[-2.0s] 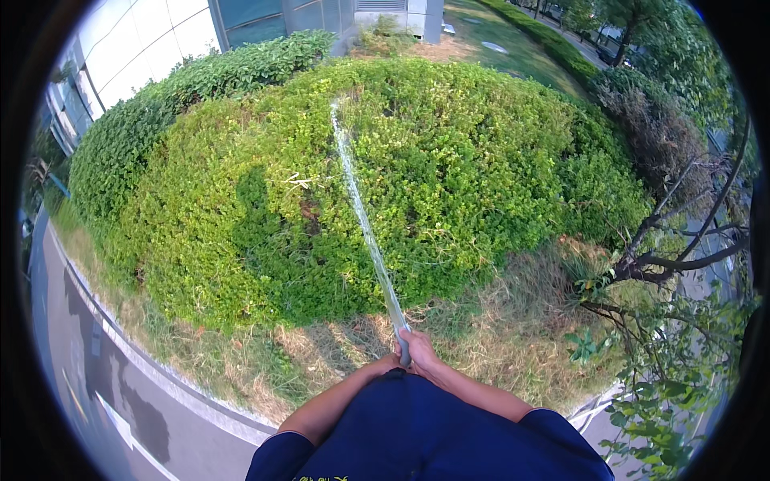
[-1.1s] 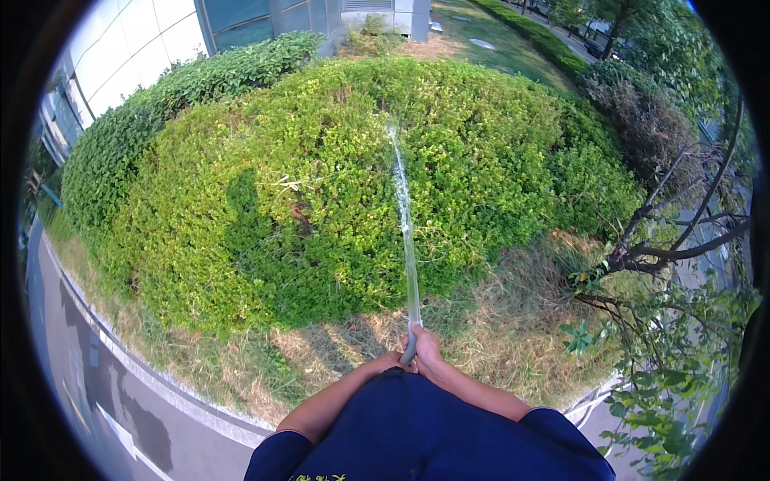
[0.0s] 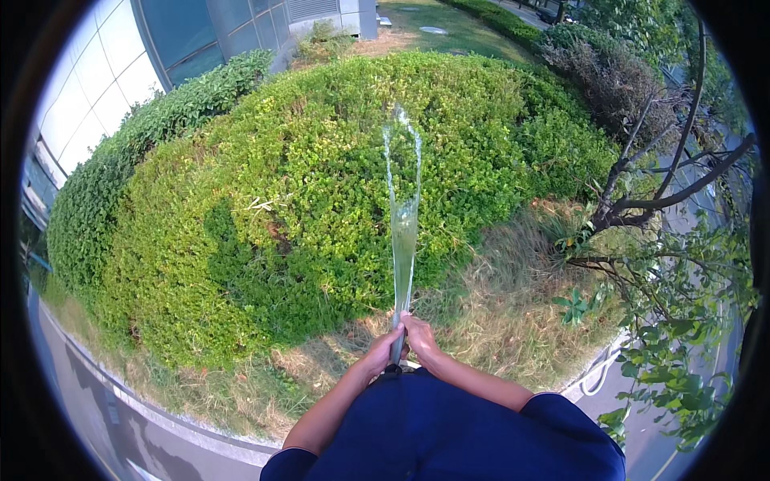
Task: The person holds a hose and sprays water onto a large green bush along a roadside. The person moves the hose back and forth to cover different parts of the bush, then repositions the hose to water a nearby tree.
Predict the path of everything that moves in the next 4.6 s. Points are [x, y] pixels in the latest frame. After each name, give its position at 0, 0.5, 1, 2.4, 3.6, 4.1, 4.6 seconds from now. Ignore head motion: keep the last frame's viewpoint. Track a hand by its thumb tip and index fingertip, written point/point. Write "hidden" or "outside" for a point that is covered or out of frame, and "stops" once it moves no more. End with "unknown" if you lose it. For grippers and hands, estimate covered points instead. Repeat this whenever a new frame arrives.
pale garden hose: [397, 345] [378, 342] [376, 343] [395, 340] [382, 344] [372, 347] [350, 356]
left hand: [397, 323]/[410, 336] [373, 310]/[385, 329] [367, 316]/[379, 328] [397, 313]/[405, 328] [379, 317]/[391, 330] [360, 322]/[373, 331] [329, 336]/[345, 341]
right hand: [405, 317]/[399, 329] [368, 368]/[371, 356] [366, 368]/[371, 362] [375, 367]/[375, 358] [373, 369]/[374, 357] [367, 370]/[372, 363] [358, 384]/[362, 375]

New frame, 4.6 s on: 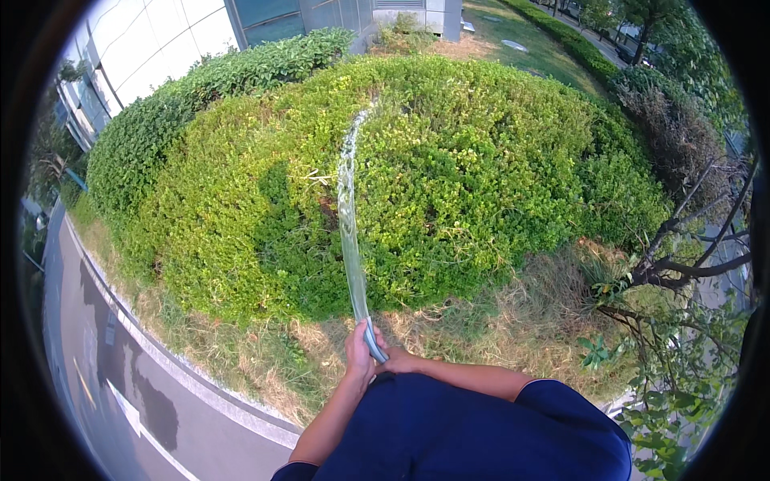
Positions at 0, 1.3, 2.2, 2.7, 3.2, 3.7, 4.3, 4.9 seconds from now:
pale garden hose: [374, 345] [397, 341] [425, 337] [431, 339] [414, 338] [395, 341] [377, 343] [369, 349]
left hand: [361, 321]/[375, 329] [394, 315]/[404, 328] [437, 313]/[439, 329] [447, 316]/[448, 332] [422, 312]/[427, 327] [393, 315]/[402, 329] [366, 319]/[378, 330] [355, 327]/[369, 336]
right hand: [373, 374]/[378, 366] [386, 366]/[390, 361] [398, 358]/[403, 343] [403, 356]/[406, 347] [396, 361]/[400, 351] [382, 368]/[386, 357] [373, 370]/[376, 364] [371, 378]/[375, 371]

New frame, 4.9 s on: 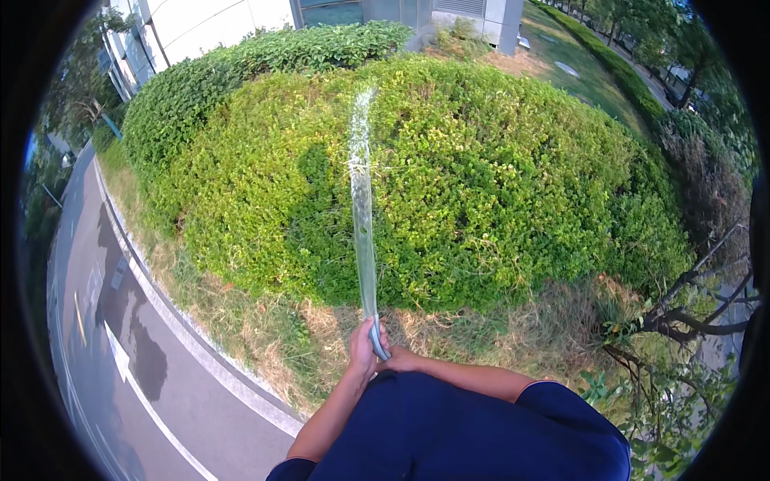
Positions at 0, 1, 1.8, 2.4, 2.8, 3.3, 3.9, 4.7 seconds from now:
pale garden hose: [378, 342] [430, 342] [406, 345] [435, 351] [456, 370] [455, 386] [395, 412] [397, 440]
left hand: [370, 317]/[381, 328] [439, 316]/[442, 331] [408, 314]/[415, 322] [434, 373]/[437, 369] [453, 394]/[450, 391] [451, 408]/[448, 401] [406, 434]/[408, 433] [404, 455]/[404, 451]
right hand: [374, 370]/[379, 365] [407, 362]/[411, 356] [411, 333]/[396, 340] [441, 334]/[431, 341] [463, 352]/[454, 359] [468, 368]/[458, 372] [391, 396]/[387, 406] [396, 424]/[390, 434]

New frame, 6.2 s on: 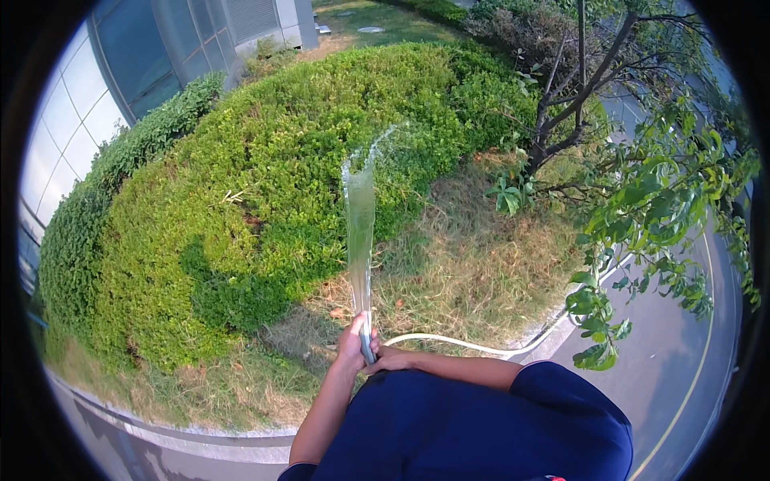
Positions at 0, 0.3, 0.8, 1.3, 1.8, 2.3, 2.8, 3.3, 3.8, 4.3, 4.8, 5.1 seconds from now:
pale garden hose: [367, 346] [377, 348] [379, 345] [379, 344] [388, 342] [392, 341] [388, 342] [385, 342] [379, 343] [377, 347] [369, 348] [367, 350]
left hand: [363, 314]/[371, 322] [376, 318]/[383, 337] [370, 320]/[386, 336] [370, 320]/[383, 335] [393, 322]/[397, 337] [400, 322]/[400, 341] [395, 317]/[399, 334] [384, 315]/[391, 332] [372, 320]/[387, 335] [367, 328]/[381, 340] [354, 332]/[371, 338] [352, 333]/[369, 340]

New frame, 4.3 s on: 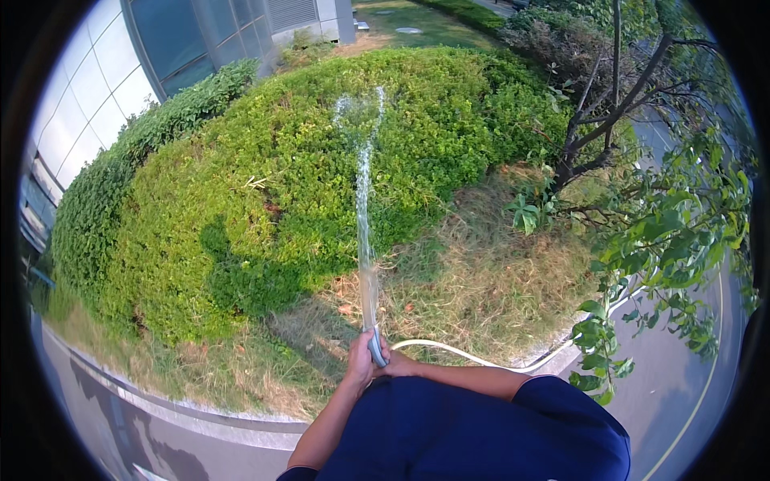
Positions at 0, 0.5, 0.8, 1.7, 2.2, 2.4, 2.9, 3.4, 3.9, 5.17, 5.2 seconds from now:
pale garden hose: [377, 350] [369, 350] [366, 351] [384, 348] [386, 346] [383, 346] [374, 350] [361, 355] [346, 367] [360, 355] [360, 355]
left hand: [369, 330]/[381, 344] [356, 333]/[372, 341] [353, 334]/[370, 342] [382, 329]/[391, 344] [383, 326]/[393, 343] [378, 324]/[390, 341] [364, 328]/[380, 342] [347, 335]/[364, 346] [325, 351]/[344, 358] [344, 338]/[362, 351] [345, 338]/[363, 350]
right hand: [370, 375]/[372, 364] [367, 373]/[373, 365] [366, 374]/[371, 367] [371, 373]/[374, 364] [373, 371]/[376, 362] [371, 371]/[372, 361] [367, 375]/[370, 361] [361, 380]/[367, 371] [354, 389]/[359, 380] [358, 380]/[362, 370] [358, 379]/[363, 369]

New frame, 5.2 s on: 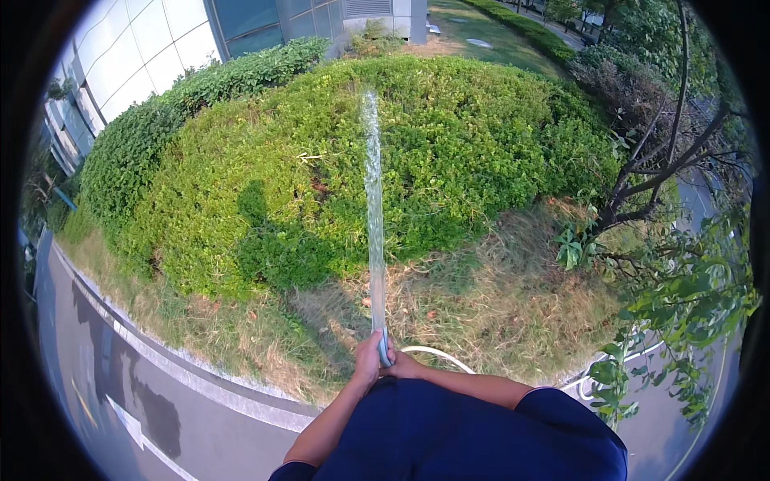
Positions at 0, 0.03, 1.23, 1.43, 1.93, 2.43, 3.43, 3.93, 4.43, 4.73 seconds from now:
pale garden hose: [384, 350] [384, 349] [413, 345] [416, 345] [426, 349] [434, 350] [438, 353] [419, 351] [423, 353] [427, 352]
left hand: [375, 330]/[390, 346] [377, 329]/[391, 345] [416, 323]/[423, 340] [421, 324]/[426, 341] [434, 327]/[438, 346] [445, 329]/[445, 348] [455, 340]/[450, 355] [424, 327]/[430, 344] [420, 330]/[430, 336] [434, 372]/[435, 369]
right hand: [375, 373]/[380, 365] [375, 373]/[381, 364] [394, 365]/[397, 357] [396, 364]/[397, 356] [404, 366]/[407, 355] [409, 365]/[411, 358] [406, 368]/[409, 363] [399, 369]/[400, 359] [429, 330]/[418, 340] [426, 333]/[421, 344]

